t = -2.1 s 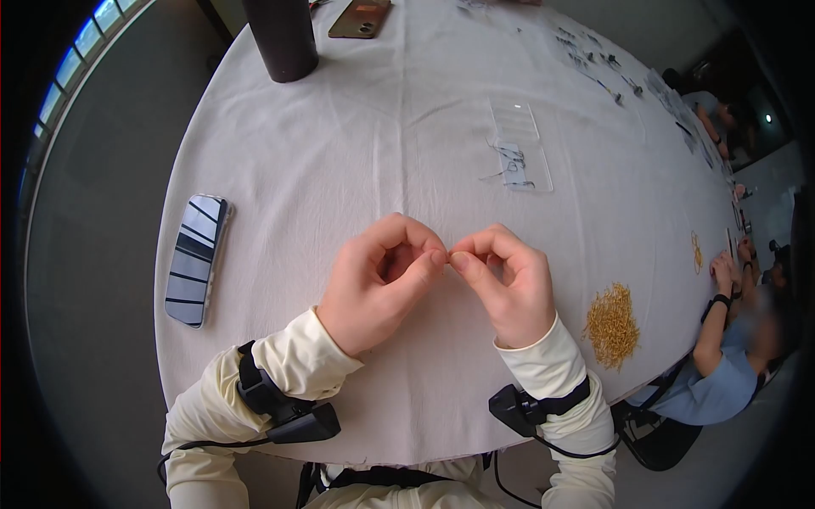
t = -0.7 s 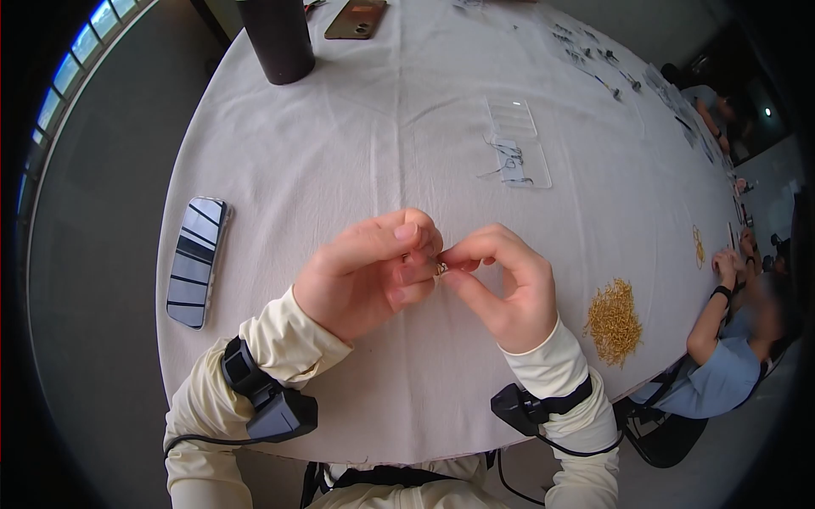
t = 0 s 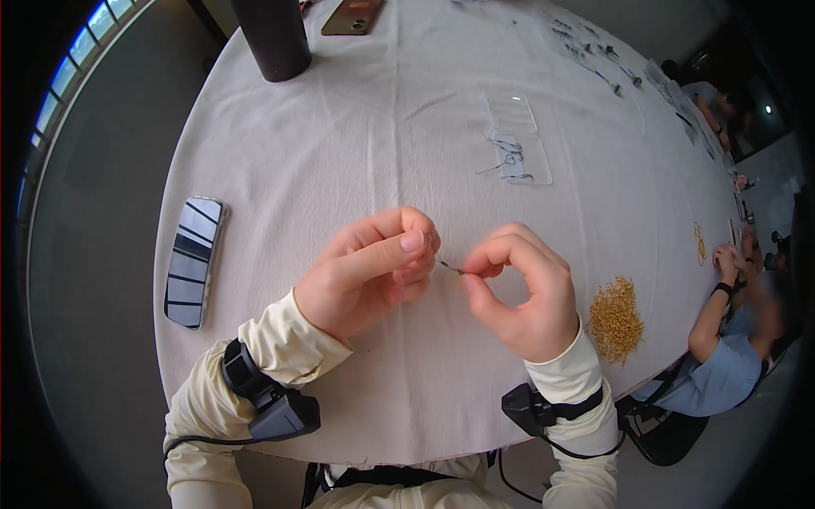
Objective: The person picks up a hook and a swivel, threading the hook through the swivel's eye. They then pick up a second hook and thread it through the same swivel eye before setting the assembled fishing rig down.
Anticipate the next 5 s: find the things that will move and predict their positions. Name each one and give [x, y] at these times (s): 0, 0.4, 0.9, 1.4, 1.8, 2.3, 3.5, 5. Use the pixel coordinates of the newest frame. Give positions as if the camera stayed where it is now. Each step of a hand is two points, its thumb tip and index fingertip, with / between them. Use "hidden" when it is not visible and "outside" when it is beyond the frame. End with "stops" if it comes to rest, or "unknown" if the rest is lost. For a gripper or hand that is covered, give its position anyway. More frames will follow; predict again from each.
corded fishing hook with gold swivel: [455, 268] [463, 275] [483, 279] [490, 271] [478, 280] [475, 283] [472, 287] [476, 296]
left hand: [419, 236]/[414, 250] [431, 243]/[426, 256] [438, 254]/[433, 267] [442, 255]/[441, 269] [438, 251]/[434, 255] [428, 262]/[431, 237] [440, 282]/[449, 283] [454, 298]/[452, 292]
right hand: [470, 276]/[479, 270] [481, 280]/[487, 275] [491, 287]/[497, 281] [504, 276]/[508, 272] [492, 284]/[496, 281] [489, 290]/[491, 288] [486, 291]/[490, 288] [485, 298]/[485, 298]

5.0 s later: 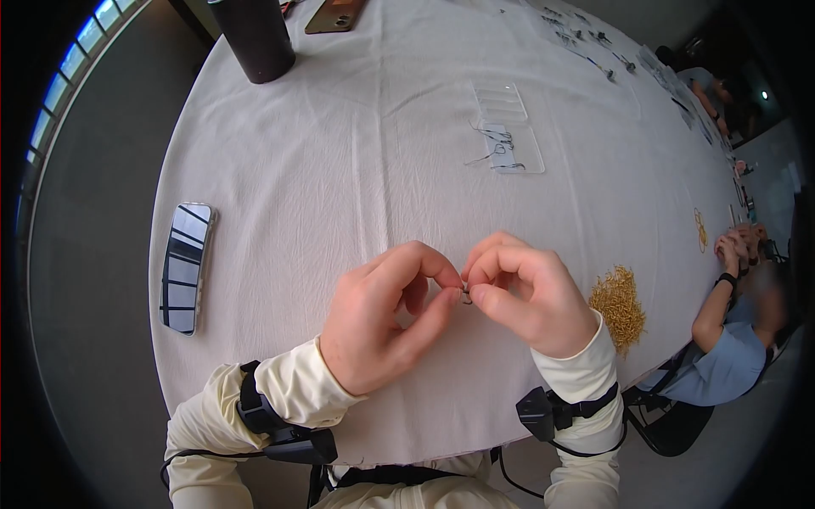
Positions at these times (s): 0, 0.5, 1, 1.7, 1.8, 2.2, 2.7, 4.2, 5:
corded fishing hook with gold swivel: [465, 293] [442, 279] [455, 294] [466, 265] [464, 266] [457, 266] [452, 275] [464, 255] [497, 261]
left hand: [442, 295]/[439, 288] [427, 260]/[425, 265] [439, 274]/[439, 276] [424, 255]/[426, 267] [429, 258]/[424, 266] [439, 273]/[433, 274] [443, 277]/[440, 278] [420, 247]/[425, 252] [431, 269]/[436, 257]
right hand: [474, 294]/[475, 293] [478, 276]/[477, 264] [470, 281]/[472, 277] [486, 255]/[476, 249] [481, 257]/[471, 253] [470, 267]/[464, 256] [468, 271]/[463, 263] [494, 250]/[483, 245] [507, 258]/[509, 249]

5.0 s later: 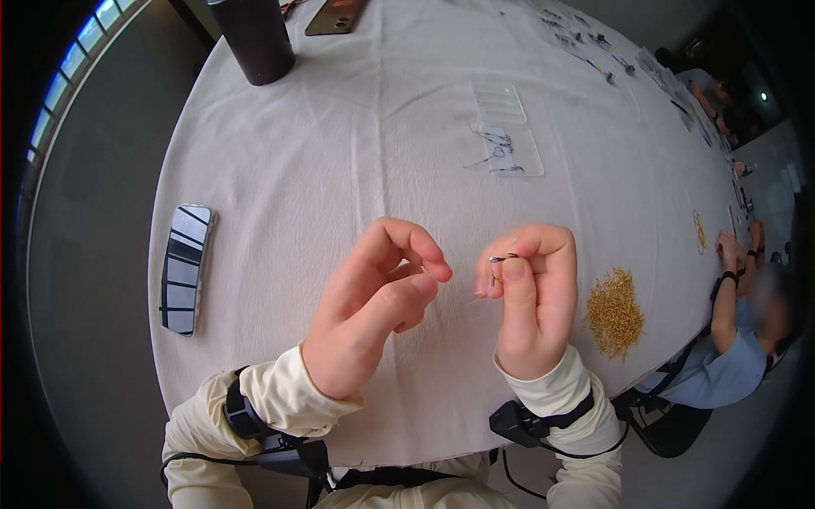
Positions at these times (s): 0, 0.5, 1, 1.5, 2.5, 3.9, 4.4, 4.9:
corded fishing hook with gold swivel: [497, 263] [501, 274] [495, 289] [486, 269] [461, 268] [479, 335] [486, 339] [497, 338]
left hand: [431, 271]/[436, 259] [454, 291]/[466, 296] [431, 277]/[458, 288] [436, 262]/[440, 289] [443, 264]/[447, 268] [462, 341]/[461, 337] [464, 342]/[456, 337] [473, 354]/[480, 351]
right hand: [507, 260]/[509, 251] [511, 269]/[521, 260] [502, 286]/[523, 276] [498, 264]/[503, 257] [470, 269]/[463, 264] [482, 325]/[503, 327] [495, 328]/[518, 353] [500, 325]/[528, 340]

